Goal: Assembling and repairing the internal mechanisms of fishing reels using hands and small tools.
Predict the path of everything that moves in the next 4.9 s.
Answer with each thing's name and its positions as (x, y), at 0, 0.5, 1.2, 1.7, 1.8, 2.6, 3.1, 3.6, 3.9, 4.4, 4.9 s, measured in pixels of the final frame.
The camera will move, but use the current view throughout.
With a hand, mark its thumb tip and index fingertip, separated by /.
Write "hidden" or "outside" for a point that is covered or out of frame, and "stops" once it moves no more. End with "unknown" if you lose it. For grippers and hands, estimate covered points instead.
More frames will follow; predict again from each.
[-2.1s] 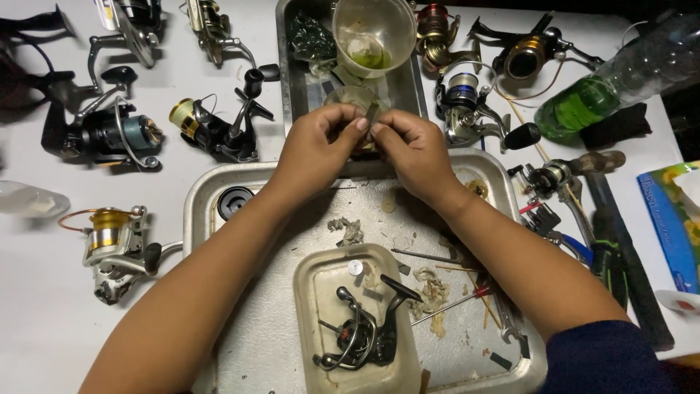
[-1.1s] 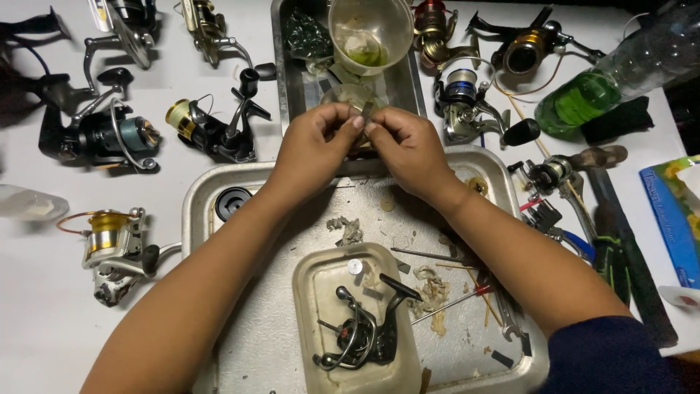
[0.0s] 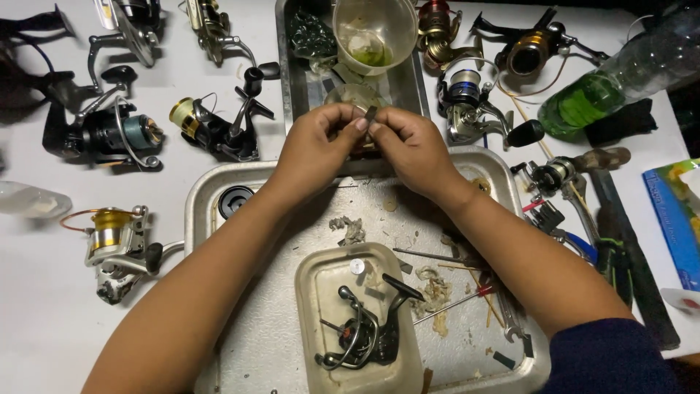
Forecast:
small dark sandpaper strip: (371, 114) (370, 112) (359, 100) (364, 109) stops
left hand: (366, 122)/(371, 121) (363, 118)/(370, 121) (357, 109)/(358, 106) (368, 122)/(368, 122) (368, 124)/(369, 124) (364, 124)/(367, 131) (364, 124)/(368, 132) (366, 127)/(368, 130) (363, 125)/(367, 134) (368, 127)/(369, 134) (361, 126)/(362, 135)
right hand: (373, 124)/(374, 142) (374, 125)/(374, 143) (384, 114)/(376, 127) (380, 117)/(374, 134) (382, 117)/(376, 133) (379, 121)/(380, 140) stops

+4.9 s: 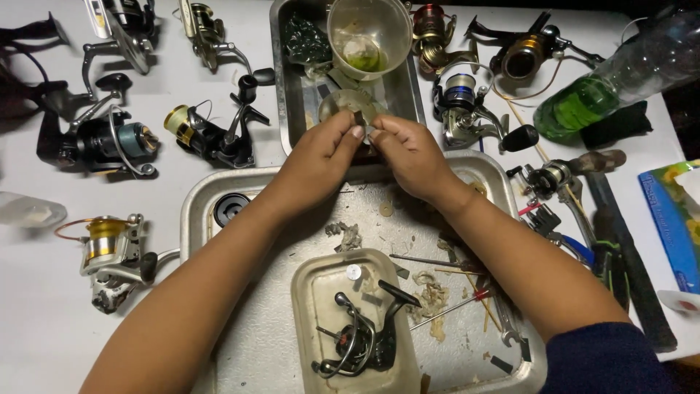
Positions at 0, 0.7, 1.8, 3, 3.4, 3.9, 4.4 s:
left hand: (357, 132)/(358, 141) (364, 138)/(364, 144) (362, 134)/(363, 144) (358, 133)/(355, 138) (360, 126)/(361, 126) stops
right hand: (372, 131)/(377, 151) (375, 129)/(377, 149) (372, 134)/(379, 153) (370, 134)/(368, 137) (373, 126)/(374, 135) (372, 126)/(374, 152) (370, 129)/(373, 155)

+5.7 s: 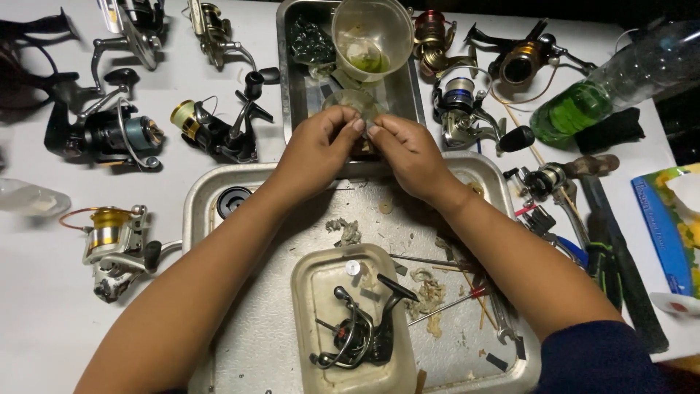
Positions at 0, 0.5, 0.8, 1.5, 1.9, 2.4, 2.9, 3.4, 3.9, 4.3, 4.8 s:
small dark sandpaper strip: (365, 114) (365, 115) (364, 116) (365, 114) (358, 101) (358, 107) (363, 109) (356, 102) hidden hidden hidden
tiny metal reel part: (367, 127) (367, 126) (369, 124) (367, 128) (376, 113) (365, 122) (368, 119) (376, 119) (416, 79) (413, 167) (439, 229)
left hand: (361, 122)/(367, 133) (363, 125)/(369, 131) (364, 125)/(370, 127) (356, 121)/(365, 135) (355, 112)/(360, 117) (356, 119)/(360, 122) (361, 122)/(364, 120) (353, 116)/(356, 114) (365, 125)/(375, 117) (315, 208)/(317, 211) (346, 232)/(352, 226)
right hand: (371, 128)/(375, 153) (371, 128)/(374, 151) (372, 125)/(375, 150) (370, 130)/(377, 154) (379, 113)/(374, 131) (368, 124)/(369, 134) (372, 114)/(366, 129) (381, 118)/(375, 130) (413, 85)/(425, 76) (414, 174)/(416, 166) (445, 232)/(436, 223)

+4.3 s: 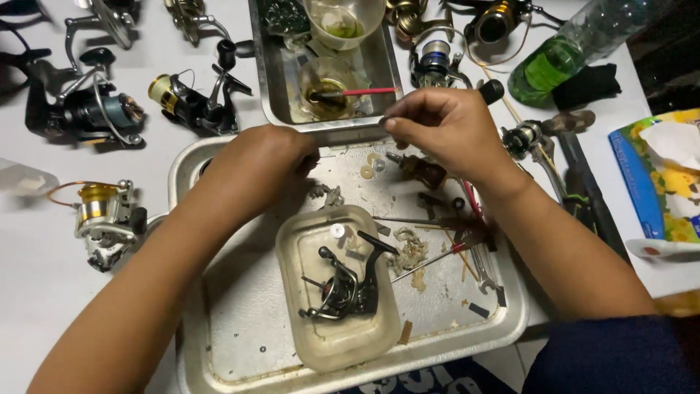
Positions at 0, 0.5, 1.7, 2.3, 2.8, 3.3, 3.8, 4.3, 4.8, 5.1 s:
tiny metal reel part: (384, 120) (413, 181) (410, 146) (372, 129) (371, 130) (361, 143) (362, 135) (370, 130) (365, 136) (378, 126)
crumpled dirty tissue wad: hidden hidden hidden (365, 142) (359, 149) stops
left hand: (296, 171)/(298, 174) (325, 190)/(330, 183) (405, 161)/(423, 131) (363, 135)/(369, 112) (365, 130)/(369, 120) (358, 128)/(364, 116) (356, 141)/(364, 94) (353, 140)/(360, 89) (355, 142)/(359, 100) (340, 131)/(340, 79)
right hand: (385, 127)/(387, 120) (419, 184)/(410, 175) (412, 151)/(419, 153) (382, 133)/(375, 116) (375, 141)/(378, 112) (366, 154)/(365, 126) (359, 146)/(358, 121) (374, 126)/(366, 115) (365, 144)/(362, 123) (382, 130)/(378, 117)

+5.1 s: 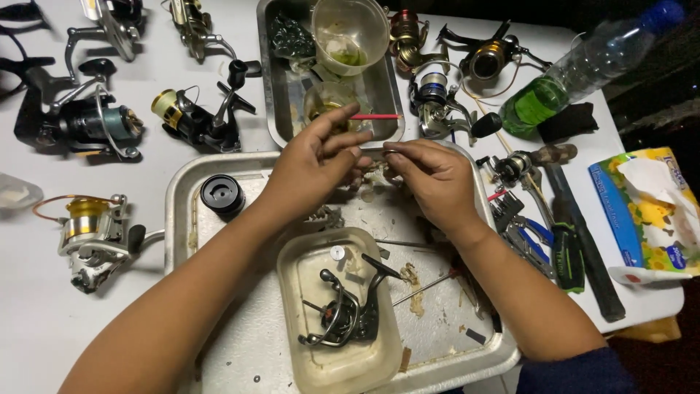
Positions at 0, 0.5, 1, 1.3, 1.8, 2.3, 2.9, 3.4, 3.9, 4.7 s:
tiny metal reel part: (386, 152) (386, 156) (383, 163) (390, 153) (386, 162) (384, 160) (380, 166) (374, 173) (375, 168) (385, 166)
left hand: (352, 156)/(353, 106) (349, 148)/(365, 125) (350, 147)/(365, 129) (349, 147)/(364, 130) (348, 144)/(367, 134) (350, 144)/(367, 134) (352, 150)/(369, 138) (352, 149)/(370, 138) (370, 174)/(375, 147) (349, 170)/(352, 166)
right hand: (390, 156)/(387, 144) (390, 158)/(386, 152) (384, 168)/(382, 158) (395, 154)/(387, 150) (389, 162)/(388, 156) (390, 161)/(383, 152) (385, 172)/(383, 161) (379, 176)/(380, 167) (382, 170)/(374, 154) (386, 167)/(382, 172)

